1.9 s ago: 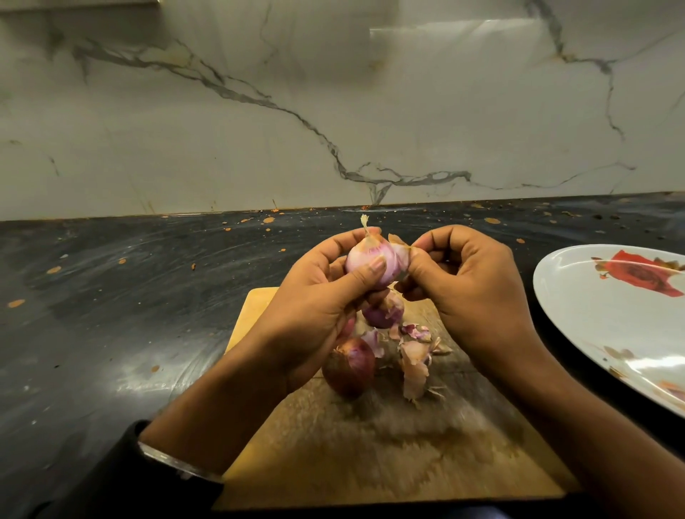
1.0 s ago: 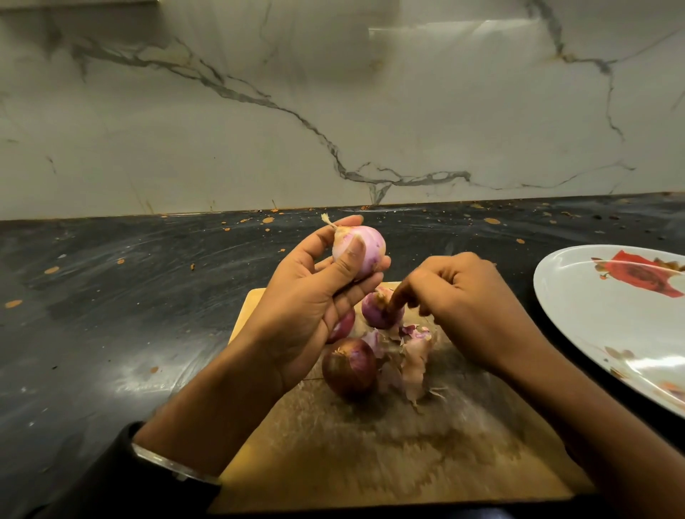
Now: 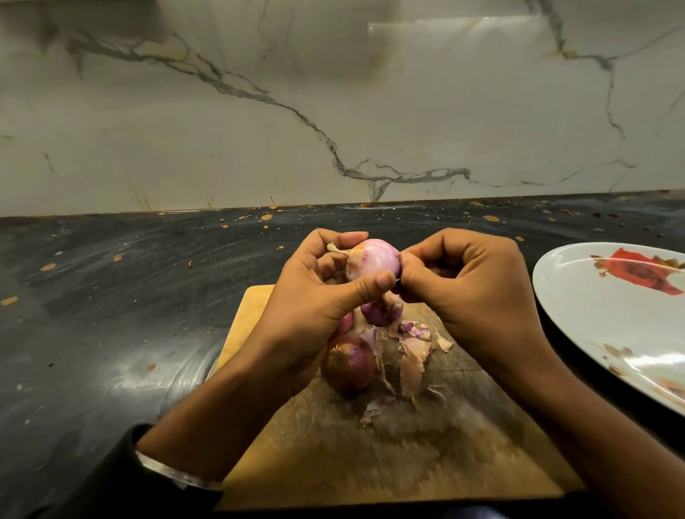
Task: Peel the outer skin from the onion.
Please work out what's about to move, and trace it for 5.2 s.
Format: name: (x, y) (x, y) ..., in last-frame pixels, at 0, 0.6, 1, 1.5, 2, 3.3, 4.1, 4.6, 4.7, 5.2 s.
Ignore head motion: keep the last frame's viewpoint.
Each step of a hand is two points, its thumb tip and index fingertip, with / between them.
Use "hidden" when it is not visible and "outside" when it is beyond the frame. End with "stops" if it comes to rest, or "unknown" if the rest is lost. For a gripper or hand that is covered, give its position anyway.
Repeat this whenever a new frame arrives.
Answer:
left hand: (389, 289)/(371, 245) (390, 286)/(367, 241) (382, 271)/(376, 236) (383, 278)/(374, 234) (392, 290)/(381, 241) (388, 286)/(369, 235) (358, 236)/(375, 241) (353, 237)/(367, 235) (353, 238)/(372, 235) (361, 243)/(374, 234)
right hand: (400, 259)/(399, 265) (404, 252)/(398, 251) (418, 252)/(417, 255) (402, 251)/(394, 245) (404, 264)/(402, 256) (398, 266)/(398, 255) (410, 256)/(408, 246) (410, 263)/(393, 267) (402, 265)/(393, 248) (398, 253)/(393, 244)

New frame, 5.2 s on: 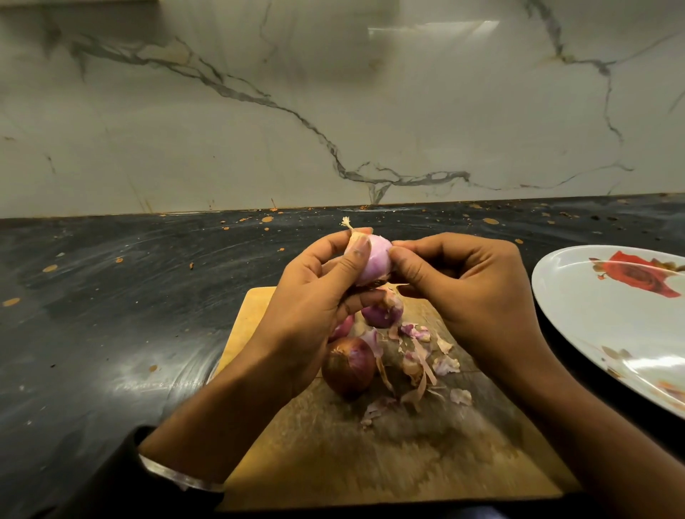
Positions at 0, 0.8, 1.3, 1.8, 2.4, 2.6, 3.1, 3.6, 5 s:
partly peeled pink onion: (368, 260) (374, 258) (375, 258) (377, 270) (381, 269) (374, 263) (372, 263) (378, 268) (371, 259)
left hand: (362, 246)/(374, 237) (374, 257)/(375, 236) (372, 265)/(376, 229) (387, 284)/(386, 241) (389, 283)/(388, 242) (382, 274)/(378, 234) (380, 273)/(378, 233) (387, 280)/(384, 241) (382, 282)/(374, 238)
right hand: (398, 255)/(394, 246) (412, 255)/(411, 253) (399, 255)/(394, 243) (396, 263)/(397, 265) (406, 262)/(410, 261) (400, 259)/(397, 246) (403, 263)/(397, 254) (394, 268)/(400, 263) (392, 265)/(391, 241)

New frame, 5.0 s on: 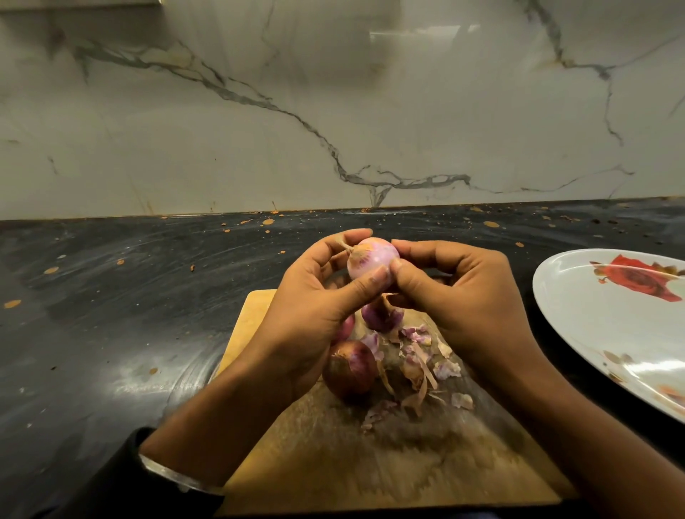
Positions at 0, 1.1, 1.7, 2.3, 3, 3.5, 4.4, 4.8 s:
partly peeled pink onion: (372, 262) (377, 265) (369, 259) (366, 265) (370, 270) (375, 279) stops
left hand: (384, 286)/(375, 241) (384, 278)/(382, 234) (352, 257)/(371, 244) (370, 264)/(376, 237) (385, 299)/(379, 247) (395, 315)/(390, 253) (399, 310)/(390, 252) (392, 297)/(386, 250)
right hand: (394, 268)/(392, 244) (403, 264)/(405, 256) (422, 264)/(399, 277) (395, 268)/(392, 250) (397, 262)/(392, 250) (401, 269)/(395, 273) (401, 271)/(406, 264) (405, 271)/(393, 268)

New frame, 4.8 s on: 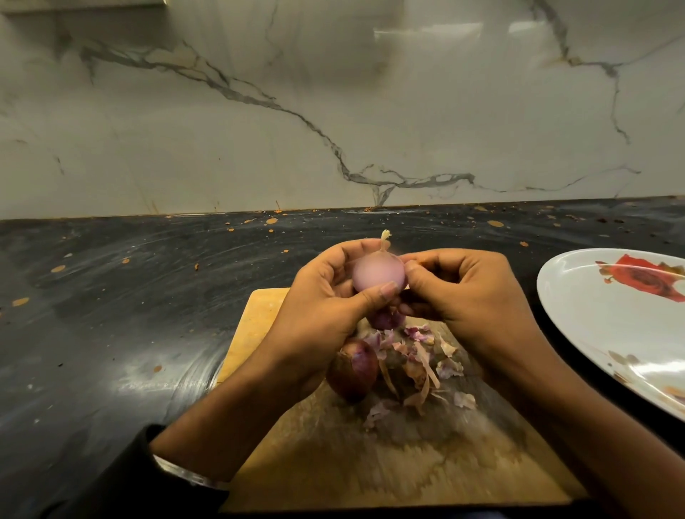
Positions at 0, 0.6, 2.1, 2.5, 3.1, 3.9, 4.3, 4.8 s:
left hand: (394, 296)/(389, 249) (386, 284)/(379, 241) (371, 258)/(387, 235) (393, 290)/(386, 242) (398, 300)/(391, 242) (397, 308)/(399, 248) (395, 303)/(396, 246) (392, 300)/(391, 242)
right hand: (408, 270)/(396, 267) (402, 274)/(391, 263) (404, 258)/(395, 246) (405, 264)/(399, 259) (413, 265)/(402, 261) (408, 265)/(398, 266) (406, 267)/(395, 263) (411, 266)/(401, 261)

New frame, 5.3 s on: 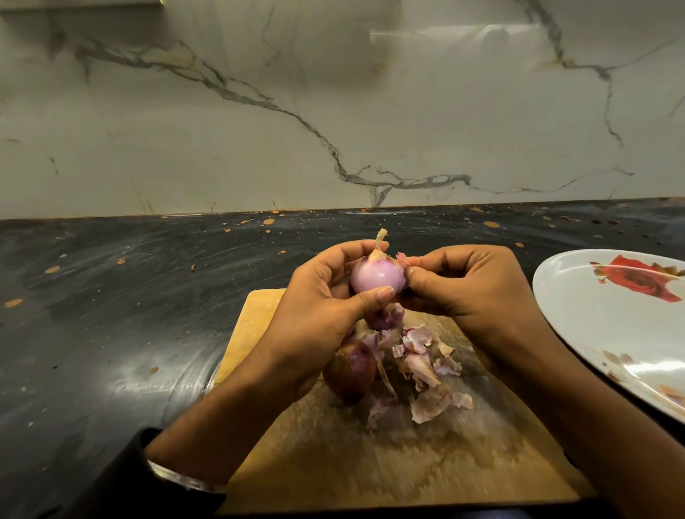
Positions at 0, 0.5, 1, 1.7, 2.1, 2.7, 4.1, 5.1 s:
partly peeled pink onion: (378, 276) (379, 274) (375, 261) (373, 260) (364, 251) (358, 253) (372, 261) (371, 261)
left hand: (389, 300)/(385, 250) (398, 293)/(389, 243) (372, 270)/(377, 236) (365, 263)/(369, 236) (348, 245)/(362, 236) (348, 234)/(361, 240) (358, 240)/(372, 244) (343, 236)/(383, 251)
right hand: (401, 281)/(397, 274) (403, 268)/(402, 262) (414, 261)/(415, 259) (409, 254)/(399, 254) (425, 267)/(406, 259) (391, 273)/(392, 268) (403, 260)/(396, 248) (394, 266)/(394, 236)

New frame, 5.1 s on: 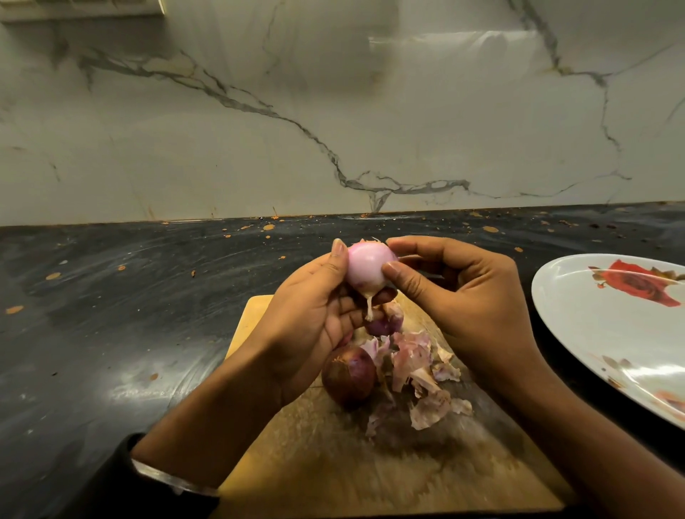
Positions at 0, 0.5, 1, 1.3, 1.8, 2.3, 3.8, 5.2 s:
partly peeled pink onion: (369, 268) (367, 268) (378, 276) (382, 276) (386, 276) (369, 262) (370, 266) (379, 279)
left hand: (342, 243)/(382, 257) (339, 247)/(374, 251) (355, 256)/(384, 259) (358, 256)/(386, 256) (361, 258)/(390, 257) (343, 243)/(381, 250) (366, 260)/(379, 244) (382, 278)/(389, 258)
right hand: (393, 272)/(392, 243) (399, 269)/(392, 246) (401, 275)/(398, 253) (404, 273)/(401, 254) (410, 270)/(406, 255) (402, 263)/(395, 246) (404, 264)/(392, 243) (405, 265)/(395, 258)

